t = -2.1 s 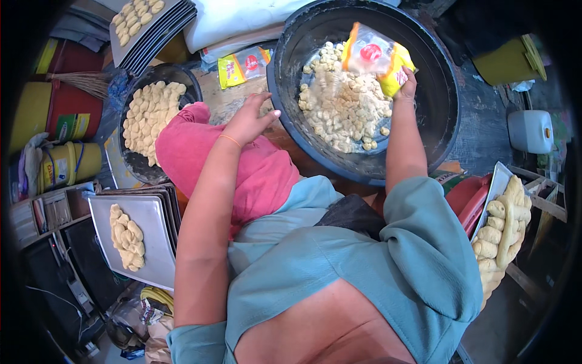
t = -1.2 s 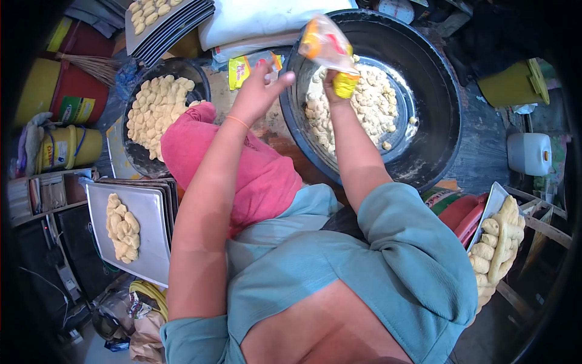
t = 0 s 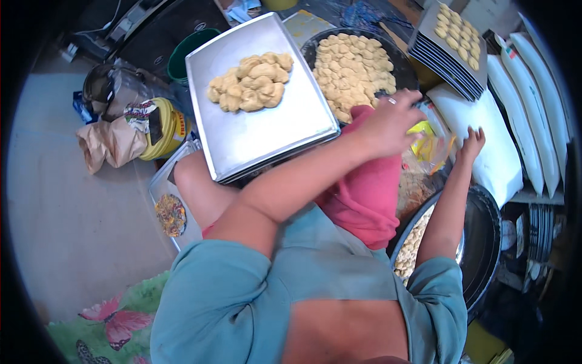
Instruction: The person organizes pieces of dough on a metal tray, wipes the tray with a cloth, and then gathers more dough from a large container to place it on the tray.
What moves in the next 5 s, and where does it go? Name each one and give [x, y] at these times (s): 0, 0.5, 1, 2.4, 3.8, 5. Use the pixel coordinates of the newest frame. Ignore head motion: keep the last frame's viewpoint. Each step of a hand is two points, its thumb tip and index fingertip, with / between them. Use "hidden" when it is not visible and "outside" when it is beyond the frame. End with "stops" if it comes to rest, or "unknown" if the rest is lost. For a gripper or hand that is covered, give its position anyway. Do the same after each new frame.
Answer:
dough piece: hidden hidden [218, 94] [218, 94] [217, 63] [214, 71]
left hand: [414, 135]/[419, 116] [227, 87]/[228, 76] [207, 51]/[206, 44] [240, 44]/[240, 34] [219, 66]/[215, 61] [245, 65]/[245, 53]
right hand: [467, 125]/[474, 125] [253, 72]/[235, 64] [225, 44]/[228, 34] [265, 35]/[259, 28] [241, 56]/[245, 52] [271, 46]/[271, 36]

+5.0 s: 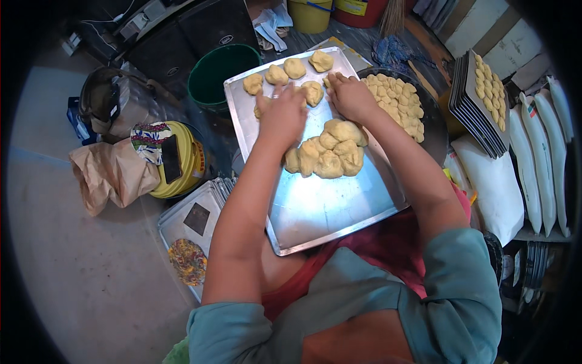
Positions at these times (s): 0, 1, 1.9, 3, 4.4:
dough piece: [330, 84] [312, 94] stops
dough piece: hidden hidden hidden [341, 147] [329, 128]
left hand: [303, 110]/[303, 94] [268, 116]/[262, 97] [304, 147]/[299, 129] [300, 138]/[300, 120] [297, 184]/[288, 166]
right hand: [331, 90]/[330, 76] [294, 86]/[278, 68] [344, 149]/[332, 130] [338, 148]/[329, 130] [368, 147]/[364, 131]

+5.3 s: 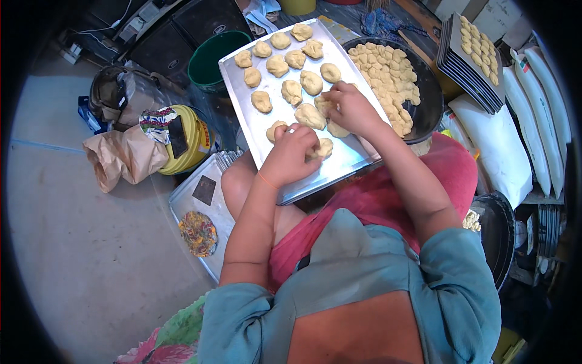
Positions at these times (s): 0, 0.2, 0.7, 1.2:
left hand: [318, 157]/[315, 145] [320, 134]/[314, 121] [279, 133]/[273, 117] [286, 139]/[270, 129]
right hand: [328, 113]/[329, 100] [339, 129]/[339, 109] [319, 101]/[306, 88] [306, 111]/[292, 96]

